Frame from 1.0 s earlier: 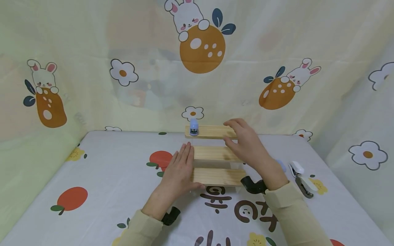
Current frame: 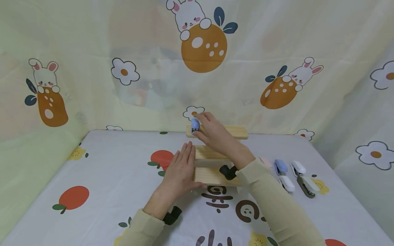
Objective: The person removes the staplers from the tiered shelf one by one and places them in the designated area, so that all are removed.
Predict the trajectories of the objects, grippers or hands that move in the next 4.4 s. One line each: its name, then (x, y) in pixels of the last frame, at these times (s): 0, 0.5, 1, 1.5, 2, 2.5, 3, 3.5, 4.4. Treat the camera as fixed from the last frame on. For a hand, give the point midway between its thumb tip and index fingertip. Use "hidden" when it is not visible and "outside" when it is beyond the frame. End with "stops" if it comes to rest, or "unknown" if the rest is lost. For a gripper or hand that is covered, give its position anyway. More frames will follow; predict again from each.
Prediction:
blue mini stapler: (195, 125) (197, 127) (199, 127) (202, 128) (206, 127) (215, 128) (223, 131) (232, 136) (250, 152)
right hand: (199, 124) (198, 127) (202, 127) (204, 125) (208, 125) (215, 126) (222, 129) (231, 133) (250, 150)

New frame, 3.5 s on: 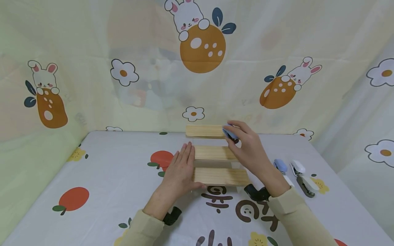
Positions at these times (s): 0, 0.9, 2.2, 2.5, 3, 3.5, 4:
blue mini stapler: (231, 136) (249, 152) (277, 174) (279, 181) (279, 193) (279, 202) (279, 205)
right hand: (231, 134) (249, 150) (274, 170) (275, 178) (274, 190) (273, 200) (274, 204)

